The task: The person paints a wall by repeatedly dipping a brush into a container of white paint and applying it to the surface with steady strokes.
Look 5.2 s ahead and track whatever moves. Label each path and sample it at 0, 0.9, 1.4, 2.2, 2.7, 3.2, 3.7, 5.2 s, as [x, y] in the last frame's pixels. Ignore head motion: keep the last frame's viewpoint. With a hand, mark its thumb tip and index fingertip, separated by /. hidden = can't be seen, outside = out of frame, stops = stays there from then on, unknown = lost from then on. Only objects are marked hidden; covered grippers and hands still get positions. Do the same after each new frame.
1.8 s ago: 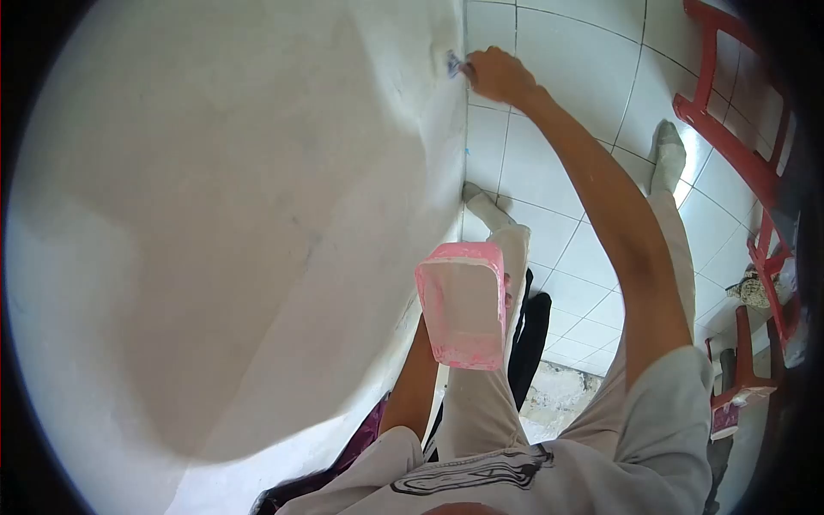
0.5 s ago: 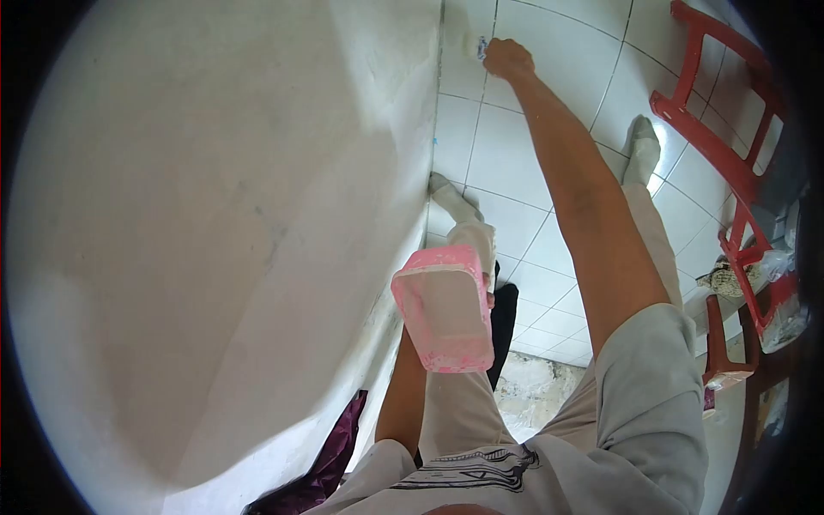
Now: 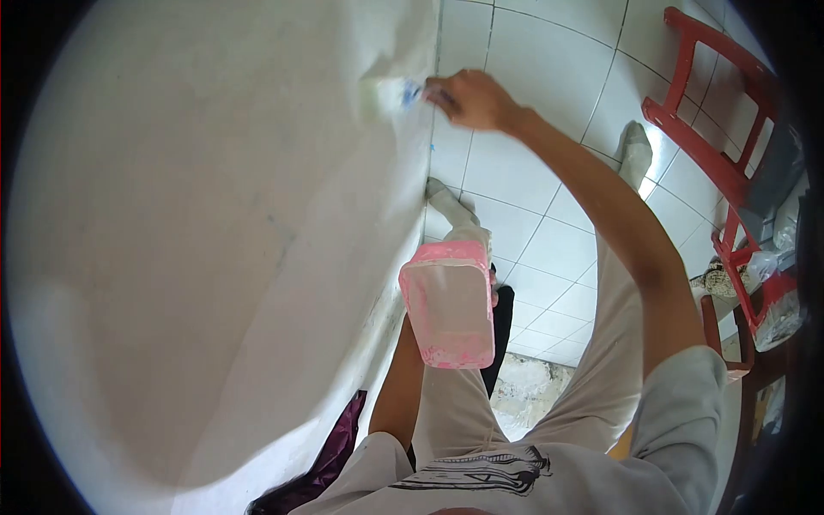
blue-handled paintbrush: [408, 93] [456, 44] [416, 97] [422, 84] [416, 93] [466, 85] [269, 349] [320, 225]
pink plastic paint container: [448, 305] [469, 265] [445, 253] [441, 263] [447, 274] [439, 303] [427, 373] [414, 405]
left hand: [431, 266]/[453, 251] [442, 234]/[490, 218] [427, 221]/[449, 209] [445, 235]/[464, 223] [434, 246]/[454, 233] [429, 274]/[449, 257] [408, 337]/[436, 312] [402, 380]/[425, 348]
right hand: [431, 100]/[434, 97] [462, 51]/[467, 53] [437, 93]/[444, 95] [440, 92]/[447, 92] [429, 106]/[443, 110] [469, 101]/[468, 95] [308, 353]/[328, 328] [343, 248]/[376, 239]

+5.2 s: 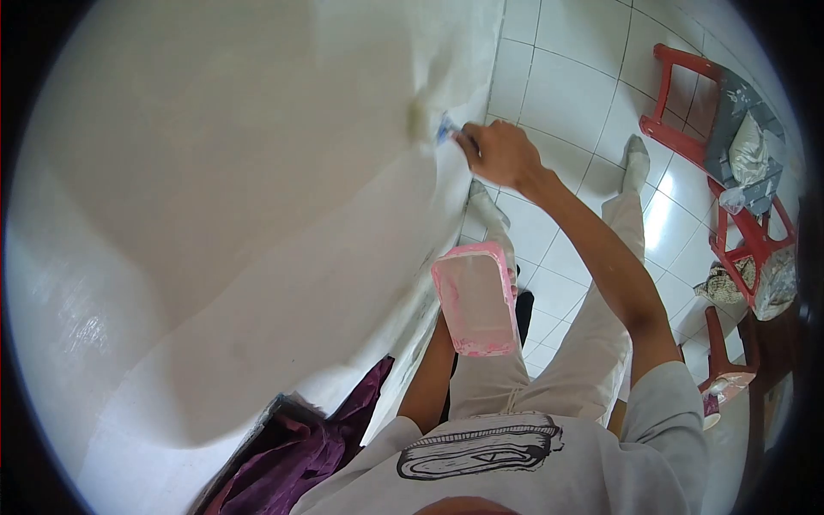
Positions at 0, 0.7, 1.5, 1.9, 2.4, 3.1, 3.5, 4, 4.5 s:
blue-handled paintbrush: [443, 127] [450, 118] [448, 125] [464, 104] [441, 142] [450, 130] [485, 110] [435, 195] [470, 112]
pink plastic paint container: [475, 299] [460, 312] [460, 323] [465, 314] [489, 280] [475, 277] [477, 282] [480, 282] [466, 282]
left hand: [471, 262]/[487, 249] [434, 285]/[468, 265] [443, 292]/[470, 277] [453, 275]/[472, 264] [490, 243]/[494, 238] [477, 238]/[479, 233] [474, 248]/[477, 242] [481, 244]/[483, 237] [458, 251]/[483, 244]
right hand: [458, 138]/[471, 146] [460, 129]/[475, 125] [463, 134]/[481, 136] [477, 111]/[487, 116] [457, 147]/[470, 148] [464, 139]/[479, 147] [490, 115]/[498, 118] [459, 186]/[462, 183] [481, 124]/[484, 123]

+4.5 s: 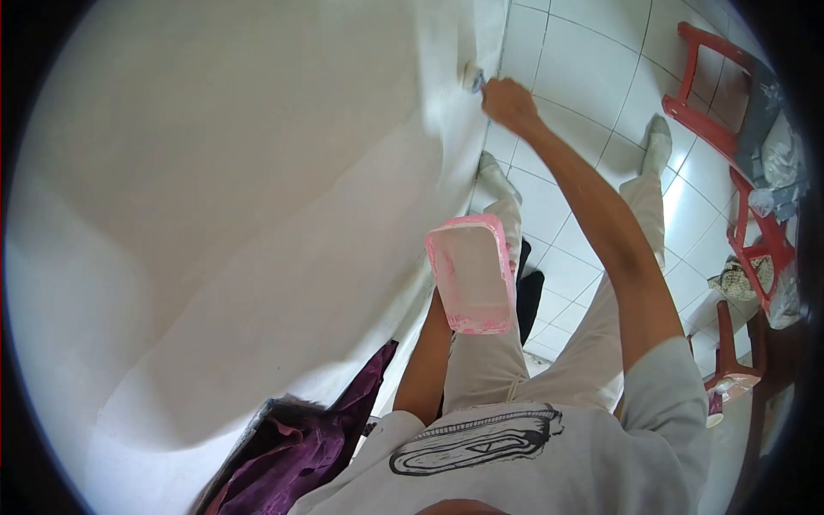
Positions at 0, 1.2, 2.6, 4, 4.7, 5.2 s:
blue-handled paintbrush: [478, 81] [446, 112] [435, 158] [485, 83] [507, 63] [462, 131]
pink plastic paint container: [471, 274] hidden hidden [482, 272] [490, 263] [490, 262]
right hand: [490, 94]/[493, 94] [467, 126]/[465, 120] [466, 161]/[477, 162] [493, 96]/[500, 99] [516, 75]/[519, 76] [481, 130]/[480, 127]

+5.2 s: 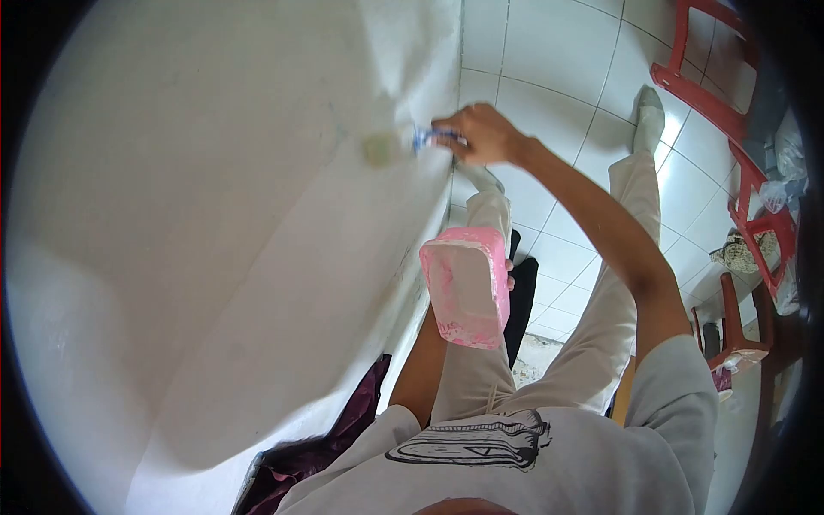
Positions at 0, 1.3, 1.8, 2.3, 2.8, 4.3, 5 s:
blue-handled paintbrush: [417, 139] [461, 64] [242, 416] hidden hidden hidden hidden
pink plastic paint container: [465, 287] [467, 301] [422, 417] hidden hidden hidden hidden
left hand: [439, 262]/[486, 252] [443, 270]/[485, 262] [387, 386]/[448, 376] unknown
right hand: [439, 136]/[439, 130] [476, 77]/[478, 75] [271, 448]/[306, 415] unknown

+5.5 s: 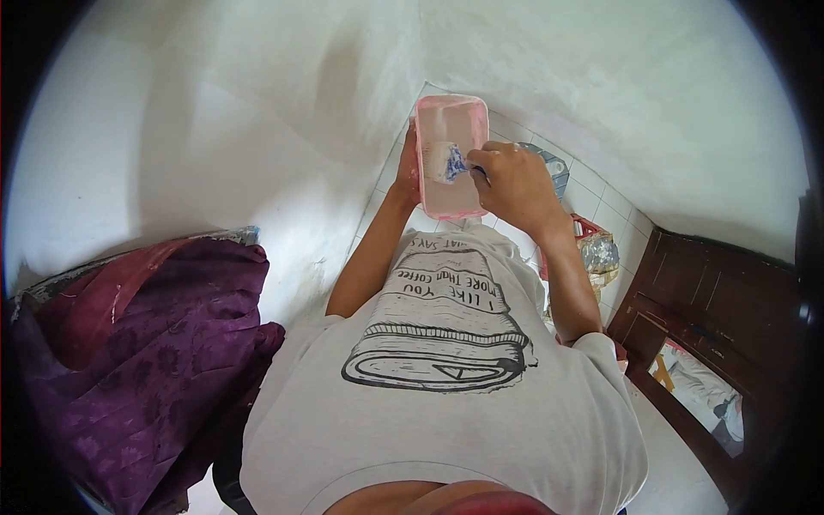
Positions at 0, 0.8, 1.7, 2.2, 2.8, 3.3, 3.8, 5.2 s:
blue-handled paintbrush: [455, 162] [494, 167] [502, 160] [522, 141] [523, 142] [562, 145] [531, 173] [389, 172]
pink plastic paint container: [452, 156] [491, 155] [501, 145] [493, 138] [515, 143] [527, 142] [474, 181] hidden
left hand: [410, 119]/[453, 115] [456, 116]/[494, 116] [466, 103]/[499, 106] [466, 93]/[498, 102] [484, 104]/[513, 108] [493, 104]/[520, 105] [443, 156]/[468, 150] unknown
right hand: [481, 172]/[479, 166] [520, 178]/[512, 170] [533, 179]/[523, 165] [560, 165]/[544, 149] [553, 165]/[536, 155] [588, 163]/[585, 143] [544, 180]/[536, 175] [392, 175]/[394, 177]

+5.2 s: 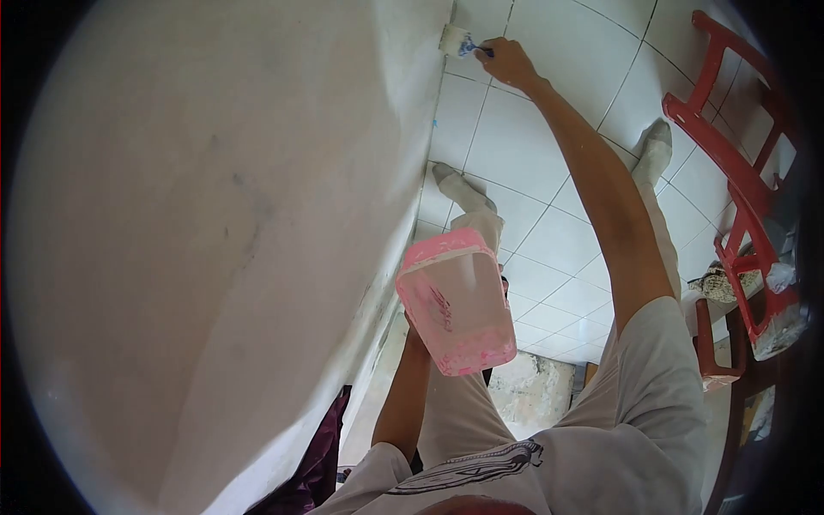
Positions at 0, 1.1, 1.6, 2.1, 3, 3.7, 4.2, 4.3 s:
blue-handled paintbrush: [465, 44] [444, 62] [462, 34] [473, 34] [480, 52] [454, 72] [430, 116] [428, 130]
right hand: [475, 53]/[480, 51] [471, 65]/[472, 64] [475, 45]/[481, 48] [484, 43]/[487, 44] [483, 64]/[491, 67] [461, 81]/[468, 82] [453, 118]/[462, 119] [452, 128]/[459, 127]

